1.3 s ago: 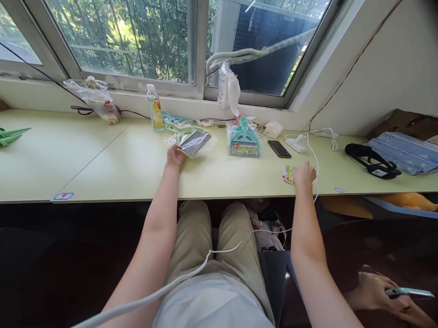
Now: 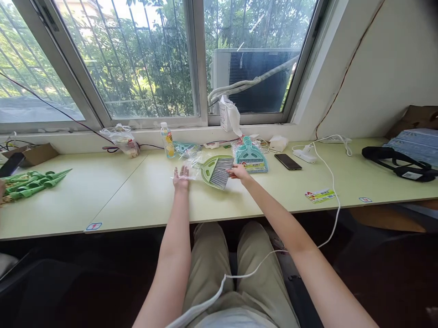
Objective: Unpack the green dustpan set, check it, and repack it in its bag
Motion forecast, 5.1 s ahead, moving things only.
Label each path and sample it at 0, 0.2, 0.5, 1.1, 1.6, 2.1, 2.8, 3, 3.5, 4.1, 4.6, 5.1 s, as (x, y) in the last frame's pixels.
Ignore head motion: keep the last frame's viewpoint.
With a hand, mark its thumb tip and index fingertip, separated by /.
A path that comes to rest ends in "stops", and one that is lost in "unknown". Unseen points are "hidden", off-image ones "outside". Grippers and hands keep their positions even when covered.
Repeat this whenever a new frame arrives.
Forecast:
green dustpan: (214, 170) (227, 169) (231, 167) (219, 164) (219, 171) (219, 178) (219, 187) (219, 187) (219, 187) (225, 189) (220, 192) (229, 192)
green brush with grey bristles: (218, 171) (231, 171) (236, 170) (222, 168) (225, 175) (285, 192) (283, 194) (283, 192) (283, 192) (272, 193) (232, 191) (233, 192)
clear plastic bag: (190, 169) (181, 170) (175, 177) stops
left hand: (176, 170)/(178, 165) (171, 172)/(166, 170) (174, 167)/(159, 164) (209, 164)/(209, 160) (211, 165)/(209, 160) unknown
right hand: (222, 169)/(227, 167) (237, 170)/(241, 168) (243, 172)/(247, 171) (238, 164)/(237, 159) (223, 165)/(223, 164) (273, 181)/(278, 180) (274, 182)/(276, 181) (293, 170)/(293, 171) (316, 181)/(314, 181) (262, 187)/(265, 183) (225, 181)/(227, 176) (225, 184)/(227, 181)

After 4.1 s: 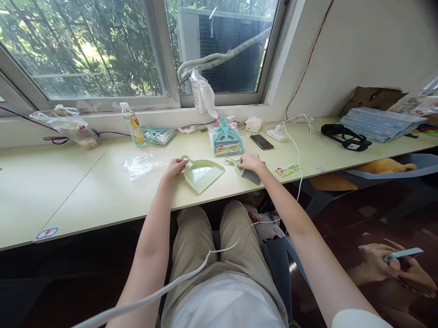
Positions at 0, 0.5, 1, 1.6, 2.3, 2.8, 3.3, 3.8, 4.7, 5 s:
green dustpan: (203, 174) (199, 177) (208, 176) (212, 171) (195, 165) (193, 157) (194, 157) (180, 154) (188, 152) (189, 153)
green brush with grey bristles: (248, 172) (210, 175) (211, 176) (212, 175) (197, 167) (195, 158) (196, 158) (183, 153) (188, 152) (190, 153)
colorful label card: (287, 169) (287, 169) (287, 169) (287, 169) (287, 169) (283, 170) (222, 188) (183, 154) (194, 152) (197, 152)
left hand: (189, 161)/(184, 167) (185, 160)/(187, 157) (192, 167)/(194, 159) (193, 169)/(199, 169) (194, 162)/(193, 160) (191, 160)/(186, 154) (192, 161)/(189, 154) (182, 155)/(179, 153) (190, 162)/(185, 149) (187, 158)/(183, 149)
right hand: (238, 168)/(242, 164) (202, 166)/(204, 160) (202, 168)/(204, 166) (203, 167)/(202, 164) (196, 154)/(201, 152) (267, 178)/(271, 170) (227, 177)/(218, 177) (187, 161)/(181, 158) (199, 154)/(198, 152) (202, 154)/(199, 154)

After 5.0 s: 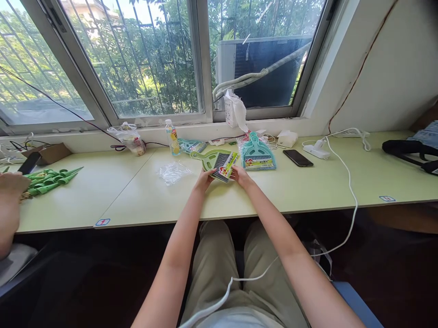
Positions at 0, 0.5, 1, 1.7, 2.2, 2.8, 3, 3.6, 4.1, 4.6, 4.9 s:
green dustpan: (218, 164) (218, 164) (218, 163) (218, 163) (221, 163) (221, 165) (222, 168) (222, 167) (221, 161) (222, 157) (223, 156)
clear plastic bag: (174, 172) (174, 172) (174, 172) (174, 172) (174, 172) (184, 173) (186, 171) (188, 170) (201, 149) (210, 151) (213, 152)
left hand: (217, 169)/(213, 160) (221, 174)/(213, 160) (220, 173)/(212, 159) (220, 175)/(214, 162) (213, 166)/(213, 165) (203, 171)/(203, 171) (200, 175)/(199, 175) (194, 167)/(195, 167) (203, 160)/(192, 155) (214, 164)/(215, 161) (221, 167)/(225, 166)

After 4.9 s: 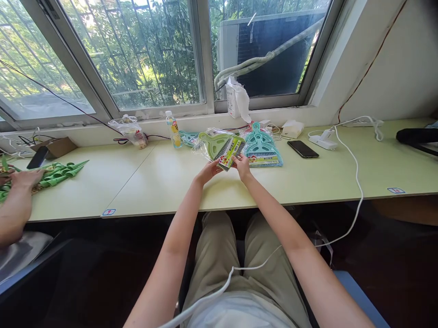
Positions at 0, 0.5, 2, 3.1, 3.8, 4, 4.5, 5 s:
green dustpan: (224, 149) (226, 148) (225, 149) (217, 160) (219, 158) (219, 153) (222, 153) (269, 163)
green brush with grey bristles: (225, 150) (226, 150) (226, 152) (218, 159) (219, 160) (219, 155) (222, 155) (269, 165)
colorful label card: (231, 152) (232, 153) (230, 157) (220, 163) (220, 165) (220, 162) (223, 163) (269, 173)
clear plastic bag: (213, 144) (220, 145) (224, 150) (218, 160) (220, 159) (219, 154) (223, 155) (270, 165)
left hand: (222, 159)/(226, 158) (223, 158)/(224, 155) (223, 163)/(221, 158) (210, 166)/(208, 166) (212, 164)/(210, 156) (217, 173)/(196, 154) (210, 162)/(209, 164) (254, 174)/(250, 174)
right hand: (230, 155)/(232, 154) (231, 155)/(233, 154) (237, 153)/(234, 157) (233, 155)/(232, 158) (233, 159)/(235, 151) (233, 157)/(235, 149) (239, 153)/(241, 149) (281, 176)/(283, 171)

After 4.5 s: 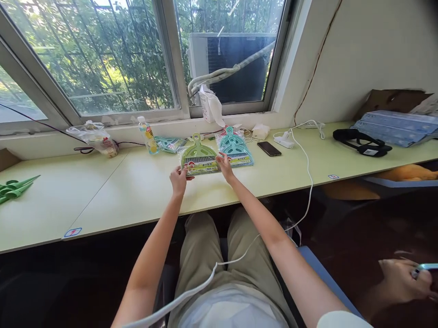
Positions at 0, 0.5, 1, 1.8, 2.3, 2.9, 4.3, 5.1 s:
green dustpan: (199, 158) (242, 163) (237, 153) (233, 145) (232, 143) (233, 144) (234, 146) (236, 147)
green brush with grey bristles: (199, 159) (242, 165) (238, 154) (233, 146) (232, 145) (233, 146) (234, 148) (236, 149)
colorful label card: (201, 167) (243, 172) (239, 161) (233, 152) (232, 151) (235, 152) stops
clear plastic bag: (199, 159) (242, 165) (238, 155) (233, 146) (232, 145) (233, 146) (234, 147) (236, 149)
teal dustpan: (170, 144) (170, 144) (170, 144) (170, 144) (170, 144) (170, 144) (175, 143) (187, 139)
teal brush: (171, 144) (171, 144) (171, 144) (171, 144) (171, 144) (171, 144) (176, 143) (188, 138)
clear plastic bag: (170, 144) (170, 144) (170, 144) (170, 144) (170, 144) (170, 144) (176, 143) (188, 138)
left hand: (187, 167)/(187, 168) (230, 175)/(227, 175) (226, 163)/(225, 162) (222, 153)/(220, 146) (236, 161)/(237, 159) (232, 161)/(233, 153) (171, 130)/(171, 134) (186, 145)/(184, 143)
right hand: (215, 156)/(217, 152) (252, 174)/(254, 169) (246, 161)/(250, 156) (244, 153)/(247, 146) (243, 150)/(241, 146) (244, 155)/(240, 156) (235, 159)/(227, 151) (233, 161)/(225, 151)

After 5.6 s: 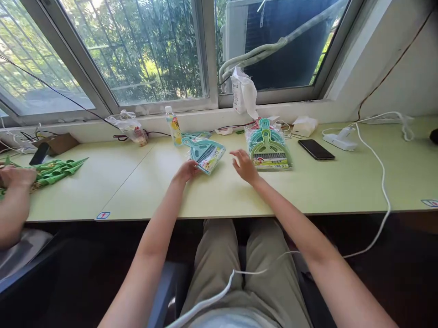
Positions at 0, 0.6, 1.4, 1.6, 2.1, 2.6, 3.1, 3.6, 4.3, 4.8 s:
teal dustpan: (206, 153) (196, 152) (205, 161) (210, 156) (208, 155) (196, 157) (197, 158) (195, 167) (202, 172) (211, 172)
teal brush: (207, 154) (198, 152) (207, 162) (211, 157) (209, 156) (199, 161) (200, 164) (236, 169) (231, 170) (218, 172)
colorful label card: (213, 159) (206, 157) (213, 165) (217, 161) (215, 161) (226, 133) (234, 164) hidden hidden hidden
clear plastic bag: (206, 154) (196, 152) (175, 154) (171, 157) (163, 162) stops
left hand: (198, 165)/(199, 159) (190, 166)/(192, 156) (171, 159)/(174, 155) unknown
right hand: (234, 159)/(228, 155) (213, 162)/(213, 165) (214, 163)/(219, 157) (218, 159)/(223, 155) (216, 160)/(219, 156) (219, 149)/(221, 138) (194, 152)/(195, 151) (221, 161)/(228, 155) (224, 163)/(229, 155) (208, 169)/(209, 165)

